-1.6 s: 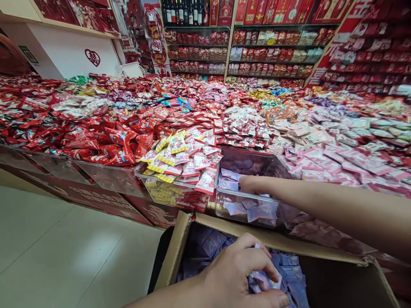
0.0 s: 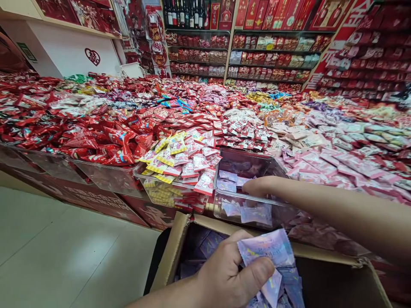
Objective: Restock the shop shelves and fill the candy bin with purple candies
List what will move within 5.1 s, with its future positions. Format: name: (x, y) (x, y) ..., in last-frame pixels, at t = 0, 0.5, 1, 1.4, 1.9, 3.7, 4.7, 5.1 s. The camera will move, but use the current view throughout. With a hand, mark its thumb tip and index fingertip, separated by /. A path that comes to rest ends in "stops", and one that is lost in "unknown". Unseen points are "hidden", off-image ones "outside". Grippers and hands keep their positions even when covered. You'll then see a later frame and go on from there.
bunch of purple candy packets: (268, 264) (274, 272) (274, 277) (276, 280) (273, 279) (273, 283) (265, 285) (262, 279)
left hand: (275, 264)/(268, 272) (280, 274)/(277, 286) (281, 275)/(277, 286) (281, 278)/(274, 290) (280, 278)/(269, 289) (281, 284)/(264, 288) (271, 248)/(281, 242) (265, 238)/(278, 239)

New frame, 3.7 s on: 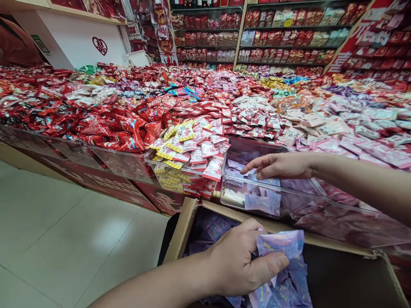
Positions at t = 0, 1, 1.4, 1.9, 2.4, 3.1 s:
bunch of purple candy packets: (277, 261) (269, 262) (267, 257) (278, 267) (282, 251) (286, 257)
purple candy packet: hidden (288, 239) (285, 235) (294, 155) hidden hidden
left hand: (285, 262)/(267, 265) (277, 229)/(288, 225) (272, 220)/(285, 222) (281, 237)/(281, 262) (282, 258)/(274, 274) (286, 272)/(271, 277)

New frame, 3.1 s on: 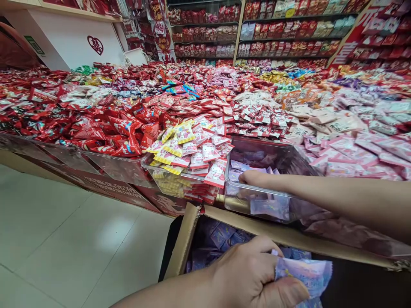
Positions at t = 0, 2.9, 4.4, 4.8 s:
bunch of purple candy packets: (303, 279) (299, 293) (281, 276) (277, 268)
left hand: (307, 300)/(286, 301) outside/(289, 303) outside/(284, 268) outside/(284, 265)

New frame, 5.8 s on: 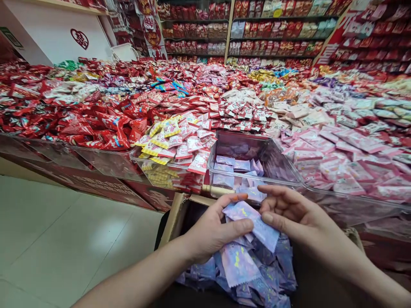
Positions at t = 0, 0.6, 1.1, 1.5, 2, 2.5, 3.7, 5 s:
bunch of purple candy packets: (244, 242) (247, 249) (246, 242) (236, 232) (255, 230) (259, 212) (249, 218) (260, 227)
purple candy packet: (260, 227) (258, 201) (256, 182) (255, 167) (282, 198) (289, 193) (275, 196) (254, 173)
left hand: (256, 226)/(247, 200) (266, 238)/(253, 228) (262, 242)/(250, 229) (245, 209)/(241, 204) (276, 211)/(273, 201) (282, 193)/(279, 192) (264, 193)/(265, 190) (277, 239)/(263, 234)
right hand: (263, 214)/(257, 193) (248, 166)/(248, 167) (250, 178)/(247, 177) (265, 155)/(263, 146) (300, 198)/(287, 183) (314, 184)/(302, 192) (290, 185)/(274, 191) (242, 172)/(243, 170)

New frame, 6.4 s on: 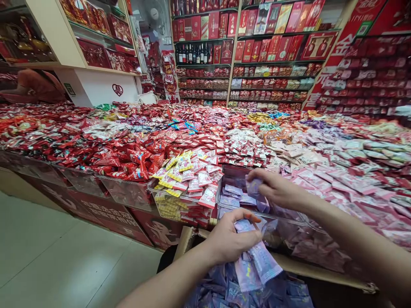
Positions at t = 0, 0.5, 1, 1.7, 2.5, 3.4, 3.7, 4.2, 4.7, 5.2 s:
bunch of purple candy packets: (254, 257) (263, 262) (263, 268) (265, 279) (268, 293) (263, 290) (263, 297) (264, 296) (266, 297) (273, 282)
purple candy packet: (255, 187) (277, 220) (279, 230) (287, 251) (264, 176) hidden hidden hidden hidden hidden
left hand: (266, 237)/(262, 226) (278, 233)/(272, 235) (280, 241)/(279, 242) (287, 269)/(280, 257) (290, 275)/(283, 269) (293, 295)/(288, 280) (294, 296)/(288, 282) (294, 297)/(287, 283) (293, 296)/(289, 281) (288, 251)/(290, 258)
right hand: (260, 191)/(247, 187) (286, 228)/(284, 213) (293, 232)/(288, 240) (288, 251)/(281, 243) (270, 178)/(266, 178) (260, 226)/(258, 219) (259, 227)/(258, 221) (264, 224)/(263, 222) (265, 213)/(265, 211) (299, 249)/(299, 255)

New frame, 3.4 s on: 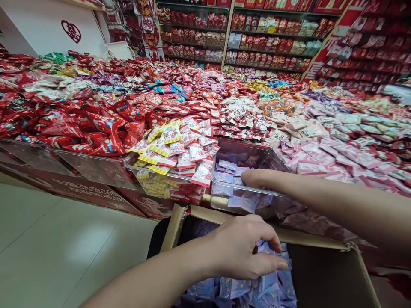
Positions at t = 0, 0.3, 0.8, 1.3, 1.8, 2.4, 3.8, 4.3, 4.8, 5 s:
bunch of purple candy packets: (257, 267) (257, 273) (258, 273) (260, 274) (272, 263) (281, 286) (270, 305) (274, 280) (270, 286) (269, 289)
purple candy packet: hidden hidden hidden hidden (289, 224) (298, 240) (305, 184) hidden hidden hidden
left hand: (290, 271)/(283, 256) (291, 273)/(283, 257) (291, 274)/(282, 258) (291, 273)/(284, 257) (292, 232)/(289, 236) (307, 247)/(307, 254) outside/(301, 300) outside/(298, 297) outside/(297, 294) outside/(297, 293)
right hand: (251, 200)/(249, 193) (250, 201)/(249, 195) (255, 199)/(254, 196) (258, 188)/(258, 186) (304, 229)/(299, 233) (320, 267)/(305, 247) (311, 175)/(316, 174) (241, 185)/(246, 184) (251, 193)/(243, 192) (253, 195)/(251, 194)

